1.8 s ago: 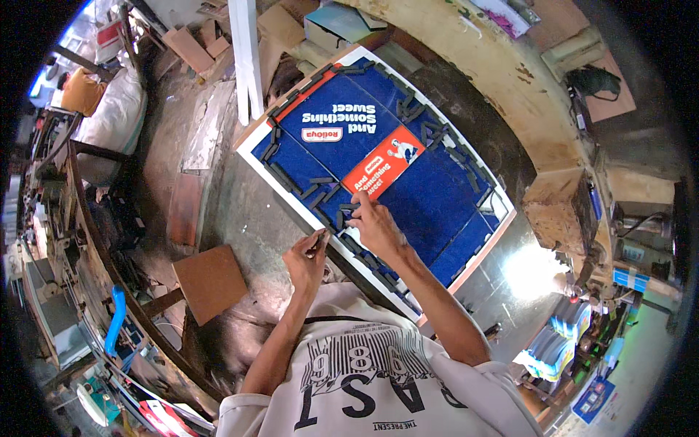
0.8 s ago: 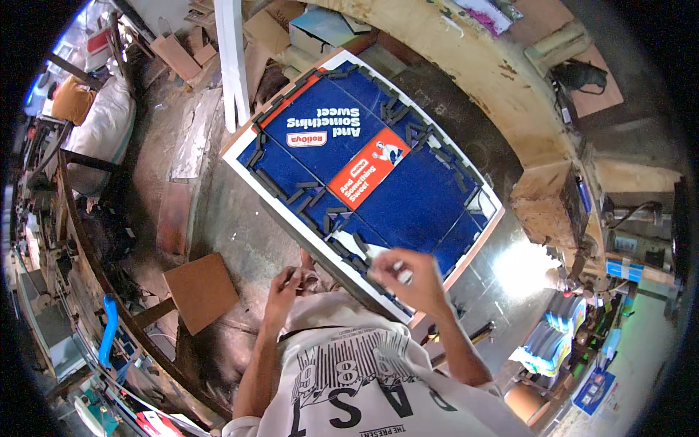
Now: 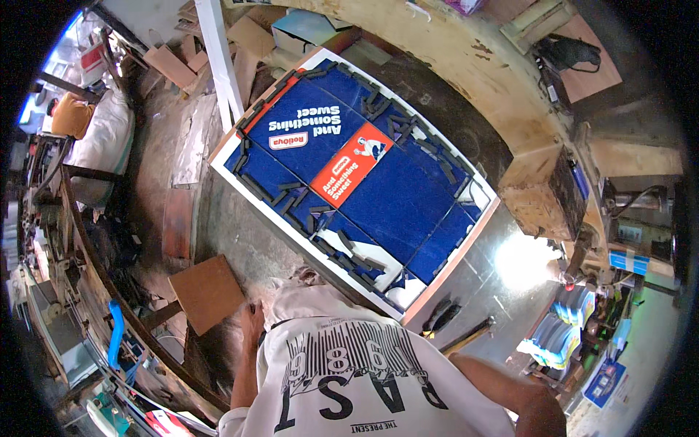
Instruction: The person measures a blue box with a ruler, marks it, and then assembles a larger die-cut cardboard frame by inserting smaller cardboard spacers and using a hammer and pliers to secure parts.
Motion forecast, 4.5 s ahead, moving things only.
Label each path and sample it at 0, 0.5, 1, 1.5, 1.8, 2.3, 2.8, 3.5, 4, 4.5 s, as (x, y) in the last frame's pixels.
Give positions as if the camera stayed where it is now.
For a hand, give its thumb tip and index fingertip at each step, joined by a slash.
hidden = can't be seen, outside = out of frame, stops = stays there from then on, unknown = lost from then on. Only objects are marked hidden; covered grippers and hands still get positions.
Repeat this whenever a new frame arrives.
small glue tube: (267, 277) (258, 274) (302, 249) (296, 246) (292, 248) (294, 250) (300, 245) (299, 247) (303, 244) (296, 245)
left hand: (257, 306)/(258, 310) (268, 272)/(258, 262) (309, 248)/(301, 244) (302, 244)/(295, 242) (302, 248)/(295, 242) (301, 245)/(293, 240) (306, 244)/(297, 243) (306, 245)/(297, 237) (310, 247)/(297, 240) (304, 247)/(284, 237)
right hand: (454, 404)/(443, 403) (351, 246)/(343, 237) (326, 247)/(321, 238) (311, 248)/(316, 235) (309, 247)/(313, 236) (312, 247)/(309, 232) (377, 252)/(368, 237) (317, 250)/(317, 246) (312, 253)/(314, 245) (308, 253)/(310, 249)

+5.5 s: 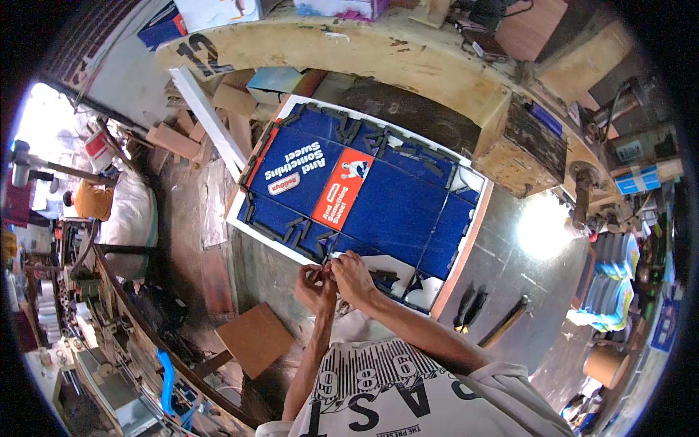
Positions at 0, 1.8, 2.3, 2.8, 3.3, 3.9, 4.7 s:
small glue tube: (323, 271) (330, 279) (342, 285) (349, 284) (346, 283) (358, 287) (369, 285)
left hand: (325, 269)/(318, 269) (334, 274)/(324, 272) (351, 279)/(335, 277) (374, 285)/(337, 273) (370, 284)/(331, 273) (383, 290)/(350, 278) (375, 284)/(356, 276)
right hand: (338, 276)/(336, 267) (347, 274)/(345, 269) (372, 260)/(373, 253) (363, 274)/(359, 266) (367, 281)/(363, 268) (403, 241)/(405, 238) (391, 287)/(385, 277)

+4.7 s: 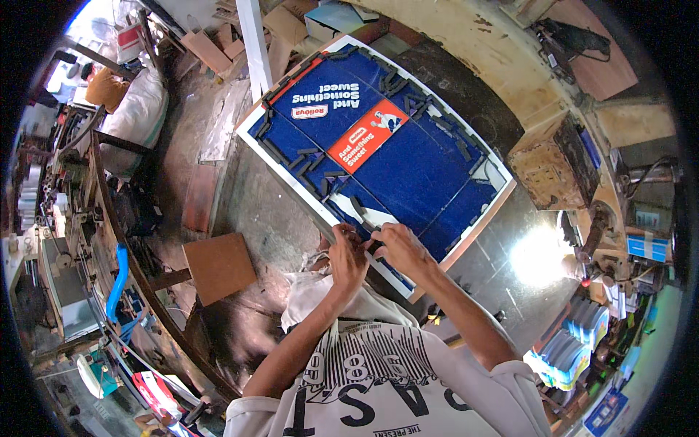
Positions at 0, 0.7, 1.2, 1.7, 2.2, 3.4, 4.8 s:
small glue tube: (358, 241) (347, 236) (347, 237) (349, 239) (343, 233) (255, 257) (277, 185)
left hand: (364, 242)/(349, 226) (358, 244)/(344, 229) (360, 244)/(339, 225) (359, 242)/(340, 225) (364, 240)/(343, 226) (259, 266)/(256, 257) (280, 181)/(279, 175)
right hand: (379, 250)/(377, 239) (373, 250)/(376, 243) (374, 246)/(374, 236) (385, 245)/(377, 242) (406, 246)/(407, 242) (337, 289)/(338, 280) (315, 204)/(310, 185)

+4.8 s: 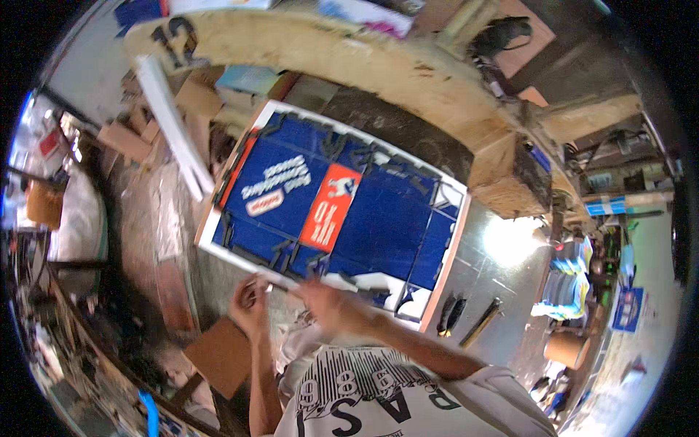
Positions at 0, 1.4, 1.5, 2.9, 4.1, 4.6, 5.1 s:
wooden-handled hammer: (482, 324) (482, 324) (482, 324) (527, 165) (520, 167) stops
black-handled pliers: (451, 316) (451, 316) (451, 316) (535, 161) (538, 166) stops
small glue tube: (260, 286) (348, 262) (357, 259) (303, 320) hidden hidden hidden
short dark foam strip: hidden hidden hidden hidden (406, 236) (403, 238) (414, 284)
left hand: (262, 282)/(257, 275) (279, 222)/(271, 214) (354, 256)/(351, 248) (309, 320)/(300, 314) (402, 292)/(364, 247) (403, 301)/(369, 249) (407, 293)/(399, 268)
right hand: (312, 300)/(301, 287) (450, 323)/(489, 324) (426, 323)/(470, 315) (538, 195)/(541, 146) (410, 237)/(408, 233) (399, 244)/(406, 238) (414, 285)/(416, 271)

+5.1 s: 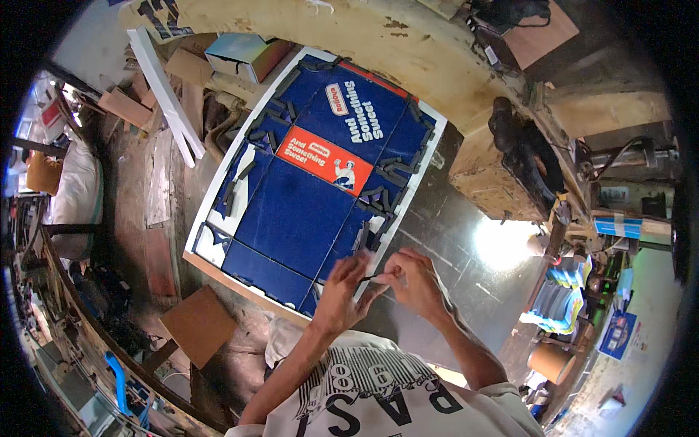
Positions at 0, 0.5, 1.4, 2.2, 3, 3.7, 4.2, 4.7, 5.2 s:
short dark foam strip: (372, 277) (270, 227) stops
short dark foam strip: hidden hidden hidden hidden (395, 240) (370, 249) (325, 327) (347, 260) (345, 264)
left hand: (373, 284)/(367, 255) (351, 255)/(313, 209) (371, 281)/(337, 226) (334, 296)/(305, 232) (359, 267)/(345, 235) (359, 259)/(349, 221) (334, 338)/(330, 313) (290, 324)/(273, 303) (317, 295)/(305, 275)
right hand: (384, 277)/(389, 261) (367, 209)/(361, 198) (399, 189)/(400, 183) (355, 226)/(349, 219) (389, 241)/(387, 235) (372, 250)/(380, 240) (331, 336)/(328, 311) (345, 265)/(353, 259) (342, 265)/(355, 264)

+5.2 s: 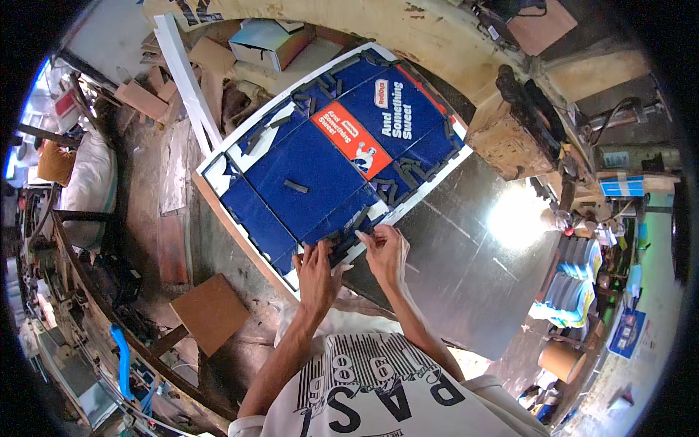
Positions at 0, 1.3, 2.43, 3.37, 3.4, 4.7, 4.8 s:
short dark foam strip: (367, 234) (374, 229) (353, 270) (329, 304) (326, 300) (348, 262) (347, 261)
left hand: (338, 265)/(328, 243) (344, 264)/(327, 237) (343, 298)/(342, 272) (317, 300)/(286, 264) (321, 306)/(301, 274) (313, 301)/(302, 302) (314, 301)/(301, 302)
right hand: (363, 235)/(376, 234) (365, 228)/(386, 221) (351, 281)/(362, 268) (326, 311)/(334, 293) (327, 309)/(337, 290) (345, 268)/(368, 249) (346, 268)/(367, 249)

